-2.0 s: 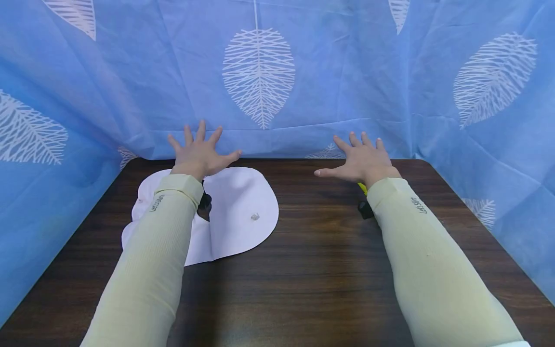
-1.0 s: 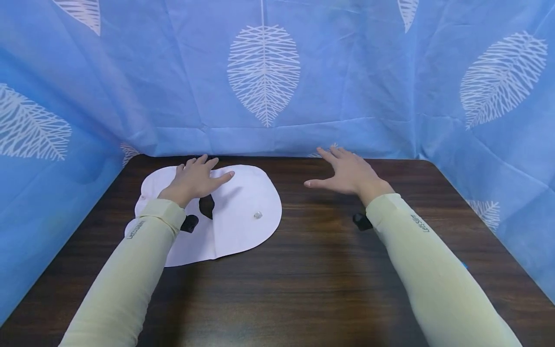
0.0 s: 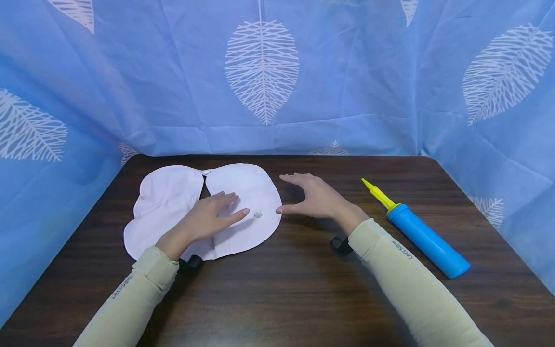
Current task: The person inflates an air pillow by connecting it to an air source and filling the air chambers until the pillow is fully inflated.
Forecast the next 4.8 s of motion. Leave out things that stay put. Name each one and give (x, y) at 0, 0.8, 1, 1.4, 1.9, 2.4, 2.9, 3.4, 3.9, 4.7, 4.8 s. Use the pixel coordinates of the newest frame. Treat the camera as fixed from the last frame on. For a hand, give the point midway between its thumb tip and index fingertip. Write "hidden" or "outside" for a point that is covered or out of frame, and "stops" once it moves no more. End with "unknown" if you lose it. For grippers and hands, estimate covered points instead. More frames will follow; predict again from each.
pale pink inflatable neck pillow: (198, 214) (198, 214) (198, 214) (190, 211) (186, 199) (191, 192) (194, 197) (200, 210) (200, 225) (196, 208) (193, 210)
left hand: (248, 204) (246, 222) (247, 224) (250, 227) (251, 227) (251, 227) (251, 225) (253, 226) (263, 228) (264, 223) (263, 221)
right hand: (285, 194) (270, 196) (269, 199) (261, 211) (260, 212) (262, 213) (262, 211) (264, 212) stops

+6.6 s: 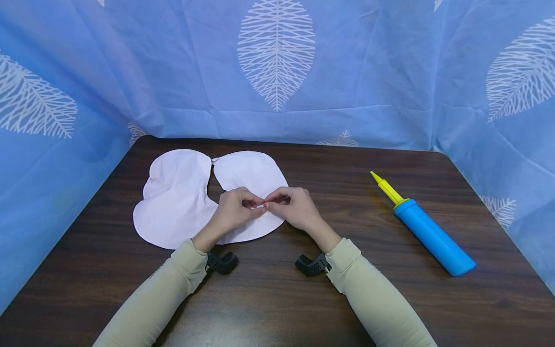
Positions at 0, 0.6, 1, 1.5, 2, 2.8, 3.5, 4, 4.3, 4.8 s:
right hand: (272, 203) (273, 201) (274, 198) (278, 196) (281, 197) (281, 199) (306, 192) (367, 177) (391, 189) (404, 198)

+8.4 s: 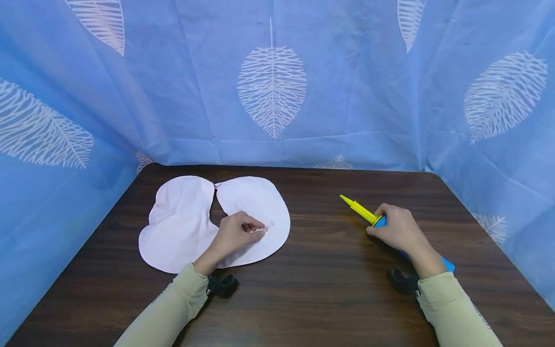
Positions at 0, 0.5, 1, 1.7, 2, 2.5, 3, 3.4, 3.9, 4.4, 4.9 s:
blue and yellow hand pump: (399, 236) (399, 235) (398, 236) (391, 234) (392, 236) (386, 228) (384, 229) (383, 229) (380, 229) (373, 229) (369, 230)
right hand: (379, 224) (376, 224) (375, 224) (368, 224) (371, 227) (364, 223) (361, 225) (360, 225) (359, 226) (354, 227) (349, 229)

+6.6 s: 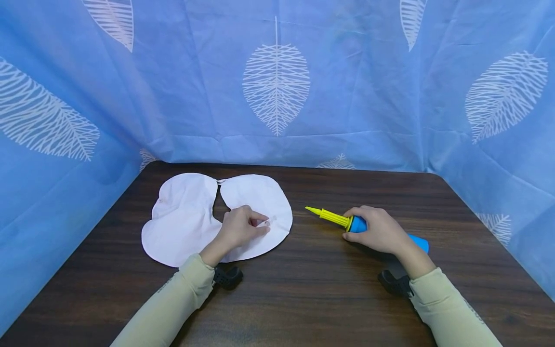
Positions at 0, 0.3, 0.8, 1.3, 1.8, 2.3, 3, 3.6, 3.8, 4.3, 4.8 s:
blue and yellow hand pump: (369, 228) (366, 228) (364, 229) (360, 230) (359, 230) (359, 230) (356, 229) (350, 229) (350, 229) (340, 231) (334, 232)
right hand: (350, 227) (347, 228) (345, 229) (343, 229) (342, 230) (342, 229) (339, 228) (334, 229) (334, 229) (323, 232) (318, 232)

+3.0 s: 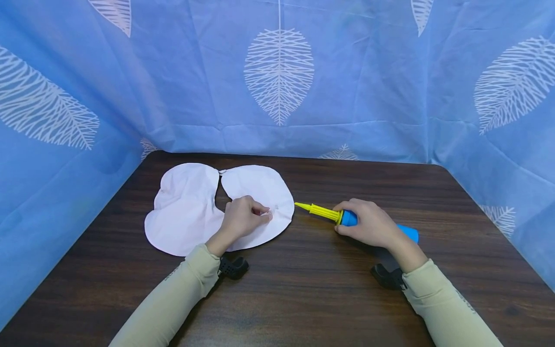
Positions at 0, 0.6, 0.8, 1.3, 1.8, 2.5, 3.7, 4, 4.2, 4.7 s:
blue and yellow hand pump: (358, 221) (353, 221) (352, 221) (342, 223) (336, 224) stops
right hand: (341, 220) (336, 221) (336, 221) (325, 223) (320, 224) stops

